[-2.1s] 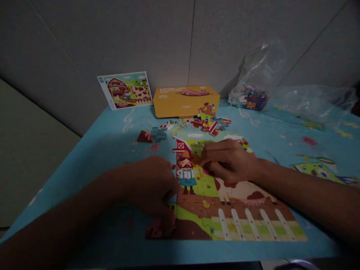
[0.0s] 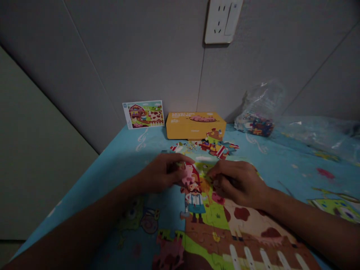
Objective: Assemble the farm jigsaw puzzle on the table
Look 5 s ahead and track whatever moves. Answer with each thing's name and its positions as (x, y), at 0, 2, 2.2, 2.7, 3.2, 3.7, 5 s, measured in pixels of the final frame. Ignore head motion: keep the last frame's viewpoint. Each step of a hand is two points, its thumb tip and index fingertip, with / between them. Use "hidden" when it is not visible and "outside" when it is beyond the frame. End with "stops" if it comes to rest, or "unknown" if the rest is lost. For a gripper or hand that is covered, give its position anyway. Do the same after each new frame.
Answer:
pink pig corner puzzle piece: (186, 174) (143, 242) (144, 245) (143, 246) (143, 246) (143, 246) (141, 252)
left hand: (188, 173)/(193, 165) (148, 239)/(125, 230) (149, 241)/(124, 237) (157, 242)/(130, 246) unknown
right hand: (221, 177)/(211, 181) (215, 183)/(205, 187) (213, 182)/(206, 188) (213, 183)/(207, 188) (213, 182)/(208, 189) (212, 182)/(207, 187) (213, 182)/(205, 186)

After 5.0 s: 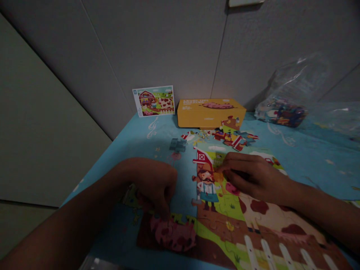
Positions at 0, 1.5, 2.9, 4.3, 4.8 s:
pink pig corner puzzle piece: (154, 231) (150, 240) stops
barn window puzzle piece: (188, 136) (188, 136) (199, 153) (185, 159) (185, 155)
left hand: (166, 218)/(153, 213) (191, 171)/(178, 171) (202, 150)/(195, 149) (192, 169)/(193, 163) (190, 162)/(195, 157)
right hand: (227, 172)/(219, 176) (228, 170)/(219, 175) (207, 160)/(215, 167) (210, 165)/(218, 173) (210, 165)/(219, 172)

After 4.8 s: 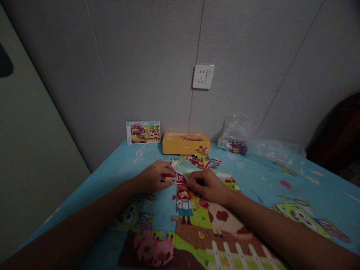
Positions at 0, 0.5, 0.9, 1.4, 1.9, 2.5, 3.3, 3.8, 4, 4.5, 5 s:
barn window puzzle piece: (168, 177) (170, 176) (170, 176) (166, 179) (165, 173) (166, 173) (161, 166) stops
red and white striped barn puzzle piece: (206, 164) (206, 164) hidden hidden hidden hidden (205, 162) (194, 175) (191, 183) stops
left hand: (172, 184)/(176, 179) (175, 186)/(177, 165) (174, 184)/(177, 168) (172, 192)/(173, 176) (171, 182)/(171, 171) (174, 181)/(173, 171) (163, 171)/(165, 163) (177, 186)/(182, 197) (181, 194)/(183, 199) (186, 197)/(180, 200) (186, 198)/(178, 201)
right hand: (187, 184)/(194, 191) (185, 184)/(192, 192) (189, 180)/(187, 170) (188, 187)/(183, 176) (189, 185)/(184, 176) (189, 184)/(184, 176) (206, 166)/(206, 157) (188, 182)/(187, 170) (184, 195)/(182, 184) (183, 200)/(186, 192) (183, 202)/(188, 195)

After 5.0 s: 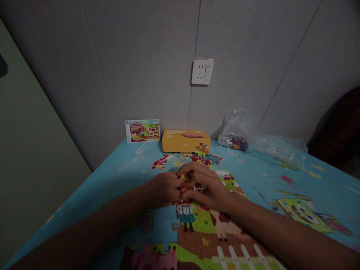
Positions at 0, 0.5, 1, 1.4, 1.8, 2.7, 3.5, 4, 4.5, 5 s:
red and white striped barn puzzle piece: (189, 181) (193, 175) (186, 181) (178, 174) (178, 170) (166, 182) stops
left hand: (187, 195)/(179, 198) (174, 181)/(175, 189) (184, 187)/(187, 171) (175, 171)/(180, 164) (177, 170)/(176, 161) (166, 197)/(169, 179) (171, 195)/(174, 184) (164, 167)/(166, 159) (164, 169)/(165, 162) (163, 158)/(168, 157)
right hand: (183, 199)/(189, 193) (195, 179)/(189, 167) (191, 180)/(180, 184) (194, 175)/(184, 162) (190, 177)/(183, 167) (189, 180)/(181, 172) (190, 182)/(182, 181) (194, 178)/(188, 178) (193, 178)/(187, 179) (192, 178)/(189, 171)

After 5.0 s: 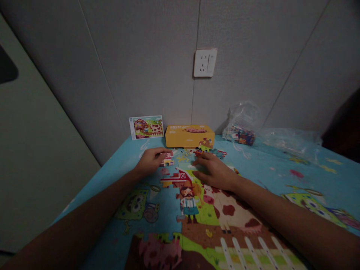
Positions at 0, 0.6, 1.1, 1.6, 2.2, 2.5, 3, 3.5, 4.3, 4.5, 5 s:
purple and orange puzzle piece: hidden hidden hidden hidden (206, 154) (198, 154) (171, 168) (160, 170) (157, 176) (158, 175) (169, 191)
left hand: (167, 154)/(171, 153) (170, 157)/(173, 154) (170, 158)/(172, 155) (171, 162)/(176, 156) (168, 162)/(169, 157) (172, 162)/(175, 152) (171, 162)/(172, 163) (162, 178)/(160, 174) (161, 180)/(160, 171) (156, 190)/(159, 177) (176, 195)/(171, 189)
right hand: (195, 172)/(192, 166) (195, 172)/(193, 166) (195, 173)/(193, 166) (196, 172)/(193, 166) (208, 154)/(210, 151) (203, 153)/(204, 156) (195, 168)/(194, 171) (195, 171)/(192, 173) (197, 172)/(193, 175) stops

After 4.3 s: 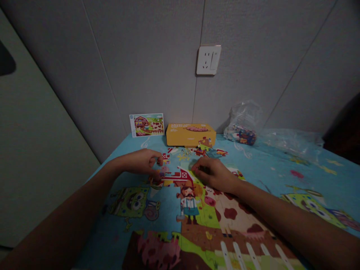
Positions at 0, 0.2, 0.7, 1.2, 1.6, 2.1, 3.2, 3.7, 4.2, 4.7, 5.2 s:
purple and orange puzzle piece: (158, 173) (159, 172) (170, 189) (173, 190) (175, 192) (174, 193) (155, 190) (146, 162) hidden hidden hidden
red and yellow puzzle piece: hidden hidden (201, 152) (201, 152) (201, 152) (201, 152) (201, 152) (201, 152) (201, 152) (200, 152) (196, 160)
left hand: (162, 178)/(161, 169) (157, 188)/(160, 175) (177, 193)/(172, 187) (165, 206)/(171, 184) (170, 208)/(169, 185) (170, 210)/(168, 187) (149, 200)/(150, 187) (143, 165)/(141, 161) (158, 158)/(161, 157) (166, 160)/(165, 159) (166, 161)/(167, 159)
right hand: (198, 171)/(194, 173) (199, 172)/(193, 173) (198, 173)/(193, 174) (198, 173)/(193, 175) (198, 173)/(193, 176) (198, 174)/(192, 176) (199, 170)/(194, 173) (213, 152)/(217, 150) (219, 151)/(218, 148) (203, 157)/(203, 154) (200, 165)/(200, 160)

